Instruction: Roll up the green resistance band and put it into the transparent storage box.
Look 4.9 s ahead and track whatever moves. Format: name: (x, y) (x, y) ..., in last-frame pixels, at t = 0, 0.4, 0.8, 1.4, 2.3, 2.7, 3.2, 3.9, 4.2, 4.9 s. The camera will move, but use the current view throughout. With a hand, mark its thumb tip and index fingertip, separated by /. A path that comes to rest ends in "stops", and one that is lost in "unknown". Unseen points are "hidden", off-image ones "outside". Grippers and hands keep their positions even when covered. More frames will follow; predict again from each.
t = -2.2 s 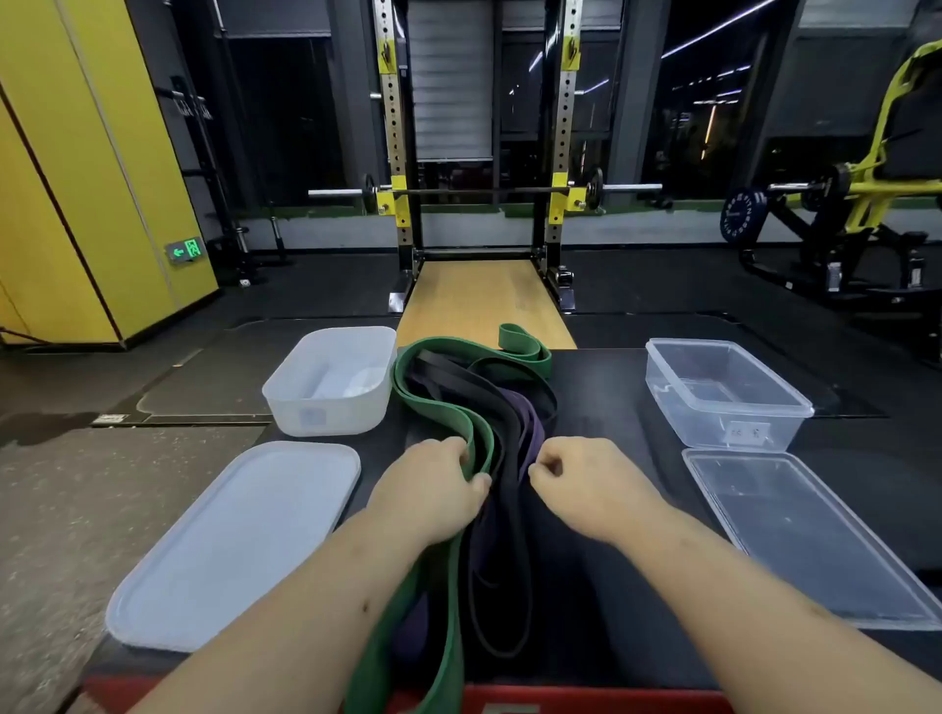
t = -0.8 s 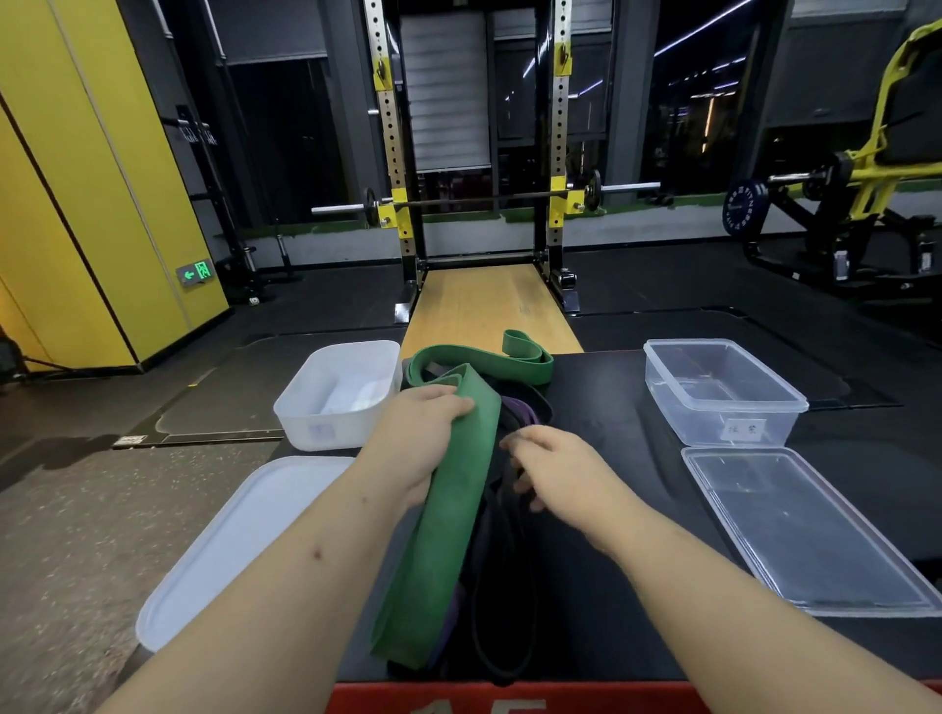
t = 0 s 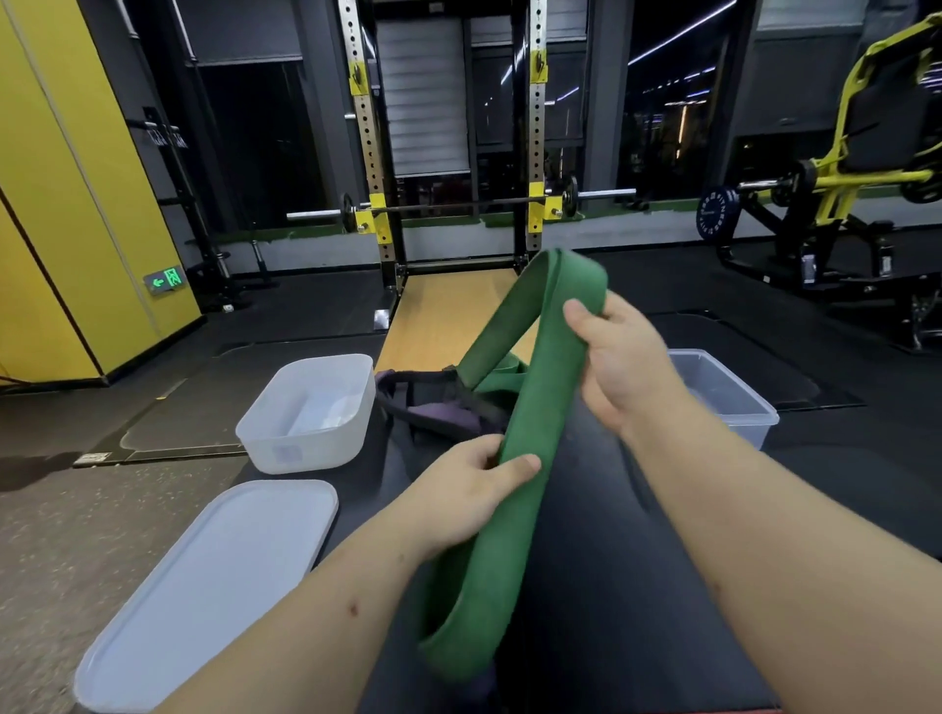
green resistance band: (552, 375) (585, 418) (583, 443) (590, 448) (580, 447) (554, 461) (568, 465) (566, 470) (568, 480) (582, 495)
bunch of black and purple resistance bands: (456, 423) (456, 423) (456, 423) (456, 423) (456, 423) (456, 423) (456, 423) (456, 423) (456, 423) (431, 431)
left hand: (536, 457)/(540, 464) (571, 489)/(571, 498) (585, 518)/(577, 522) (591, 497)/(582, 502) (565, 471)/(571, 470) (553, 444)/(563, 449) (559, 450)/(563, 444) (557, 444)/(546, 434) (530, 427)/(540, 426) (467, 477)/(467, 469)
right hand: (568, 311)/(550, 298) (588, 334)/(578, 333) (577, 398)/(576, 418) (574, 421)/(580, 423) (559, 422)/(556, 418) (554, 417)/(568, 435) (537, 374)/(556, 373) (555, 395)/(562, 409) (565, 415)/(559, 424) (569, 447)/(565, 435)

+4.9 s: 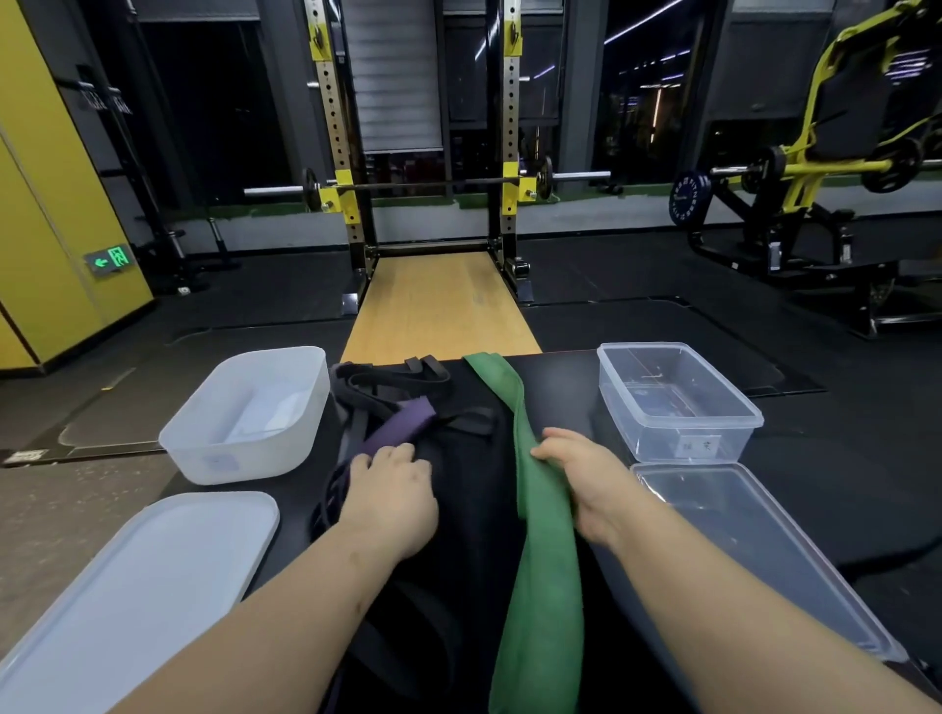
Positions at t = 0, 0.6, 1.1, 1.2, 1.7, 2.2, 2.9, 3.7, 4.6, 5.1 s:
green resistance band: (546, 508) (581, 482) (551, 549) (558, 567) (564, 586) (547, 503) (545, 542) (543, 565) (555, 596) (553, 584)
bunch of black and purple resistance bands: (375, 442) (365, 543) stops
left hand: (420, 489)/(422, 478) (548, 520)/(565, 549) (546, 559)/(556, 592) (543, 571)/(556, 598) (516, 534)/(521, 536) (527, 456)/(535, 429) (545, 587)/(543, 550) (569, 694)/(574, 701) outside outside
right hand: (532, 455)/(529, 441) (565, 442)/(549, 447) (547, 532)/(530, 535) (549, 538)/(527, 539) (575, 565)/(550, 579) (546, 460)/(529, 468) (569, 621)/(557, 560) (568, 661)/(577, 662) outside outside

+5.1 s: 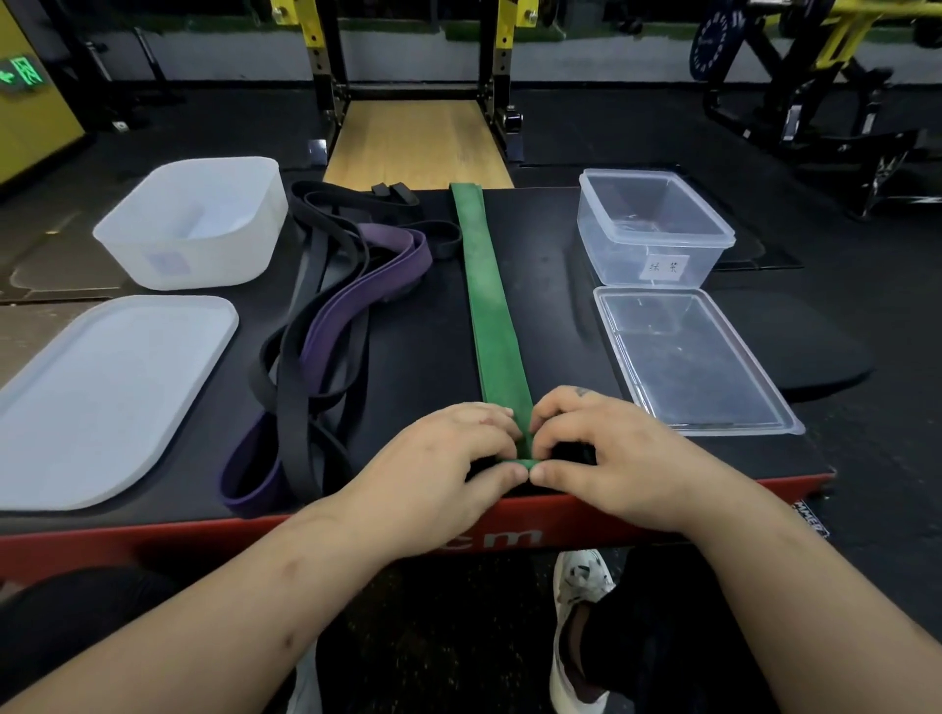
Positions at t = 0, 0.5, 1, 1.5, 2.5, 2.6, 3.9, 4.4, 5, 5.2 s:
green resistance band: (500, 353) (497, 350) (499, 348) (497, 344) (497, 341) (497, 340) (495, 326) (492, 341) stops
left hand: (526, 469)/(518, 469) (525, 465)/(517, 449) (531, 465)/(505, 456) (525, 452)/(511, 440) (522, 438)/(518, 419) (519, 429)/(514, 412) (503, 414)/(495, 382) (503, 429)/(503, 392) (503, 435)/(503, 380) (499, 421)/(498, 373)
right hand: (525, 475)/(534, 473) (526, 443)/(537, 460) (526, 474)/(520, 446) (520, 465)/(509, 427) (525, 442)/(513, 420) (523, 432)/(512, 420) (511, 422)/(507, 370) (509, 439)/(501, 405) (513, 420)/(509, 385) (512, 429)/(509, 381)

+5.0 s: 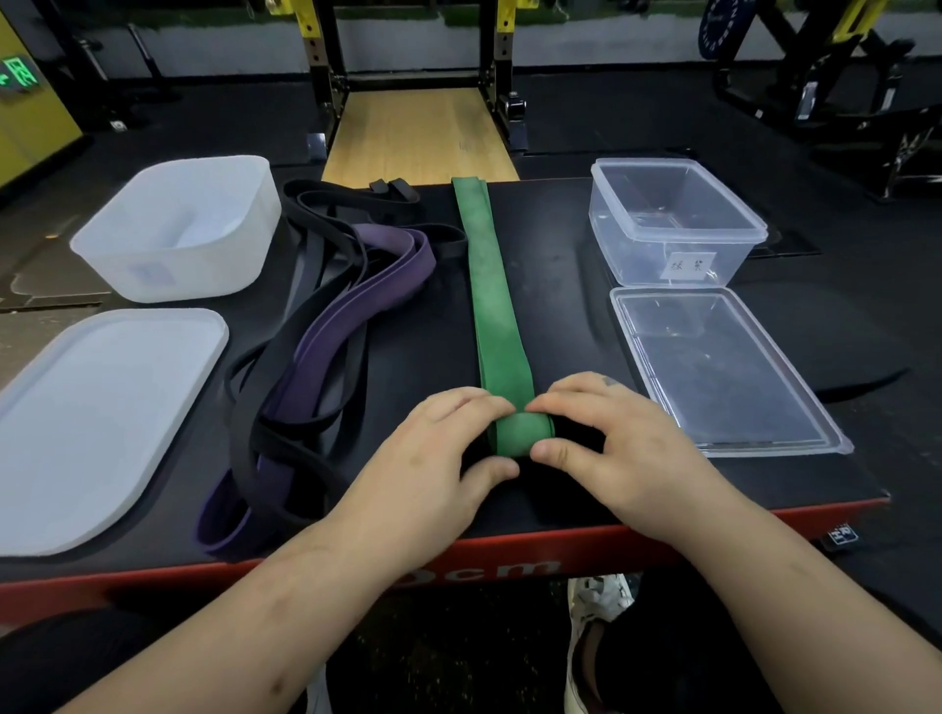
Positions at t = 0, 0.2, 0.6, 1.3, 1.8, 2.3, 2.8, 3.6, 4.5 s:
green resistance band: (503, 356) (504, 352) (502, 341) (504, 365) (504, 364) (503, 355) (503, 350) (506, 411) (508, 396)
left hand: (518, 464)/(517, 400) (514, 448)/(511, 392) (512, 434)/(503, 382) (532, 490)/(521, 421) (524, 480)/(519, 409) (524, 466)/(513, 393) (519, 456)/(509, 395) (525, 566)/(521, 467) (521, 520)/(515, 446)
right hand: (529, 447)/(523, 405) (528, 456)/(524, 402) (522, 439)/(516, 379) (536, 474)/(523, 430) (528, 471)/(518, 413) (530, 468)/(521, 403) (527, 467)/(520, 388) (538, 560)/(536, 492) (535, 535)/(534, 458)

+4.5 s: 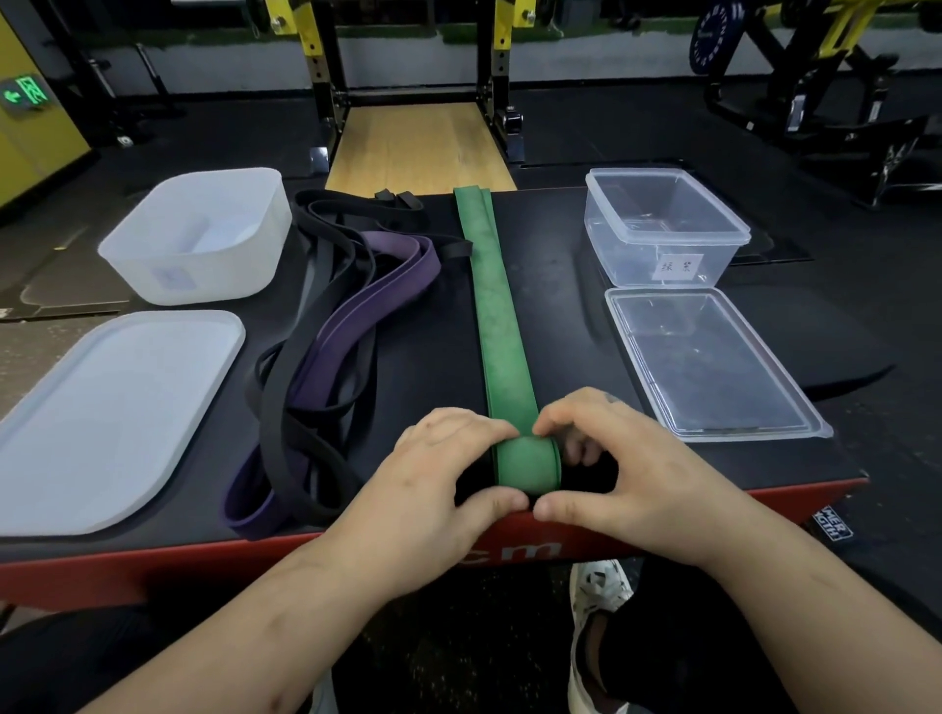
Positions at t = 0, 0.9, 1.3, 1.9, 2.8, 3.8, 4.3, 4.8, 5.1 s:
green resistance band: (509, 383) (505, 363) (504, 358) (510, 388) (507, 363) (503, 344) (510, 390) (506, 380) (505, 371)
left hand: (523, 495)/(516, 429) (513, 469)/(508, 399) (510, 456)/(507, 385) (524, 505)/(520, 423) (512, 468)/(513, 395) (513, 434)/(507, 354) (524, 515)/(518, 420) (523, 494)/(510, 399) (519, 480)/(505, 385)
right hand: (536, 509)/(534, 439) (527, 476)/(521, 404) (527, 472)/(521, 380) (540, 517)/(526, 444) (537, 468)/(524, 393) (524, 441)/(522, 353) (541, 515)/(524, 438) (537, 500)/(522, 415) (535, 488)/(521, 393)

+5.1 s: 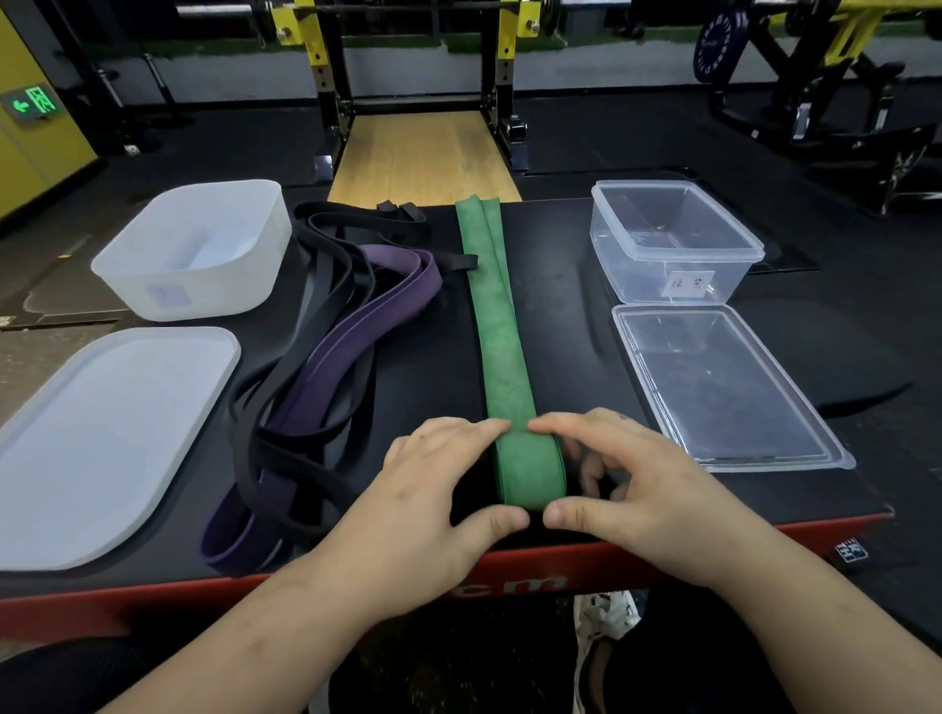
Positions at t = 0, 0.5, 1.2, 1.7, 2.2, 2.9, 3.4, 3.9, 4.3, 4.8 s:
green resistance band: (511, 400) (510, 390) (514, 410) (511, 399) (513, 389) (515, 405) (510, 382) (508, 373) (513, 410) (516, 406)
left hand: (525, 519)/(510, 414) (519, 502)/(515, 401) (538, 566)/(522, 436) (529, 535)/(516, 415) (523, 508)/(527, 404) (527, 552)/(521, 427) (521, 503)/(511, 390) (518, 483)/(509, 376) (527, 535)/(521, 427) (525, 507)/(518, 417)
right hand: (543, 527)/(527, 424) (539, 507)/(530, 396) (549, 539)/(530, 466) (549, 523)/(535, 434) (538, 503)/(528, 390) (541, 534)/(521, 415) (538, 515)/(533, 387) (538, 497)/(526, 383) (550, 558)/(525, 442) (550, 523)/(523, 434)

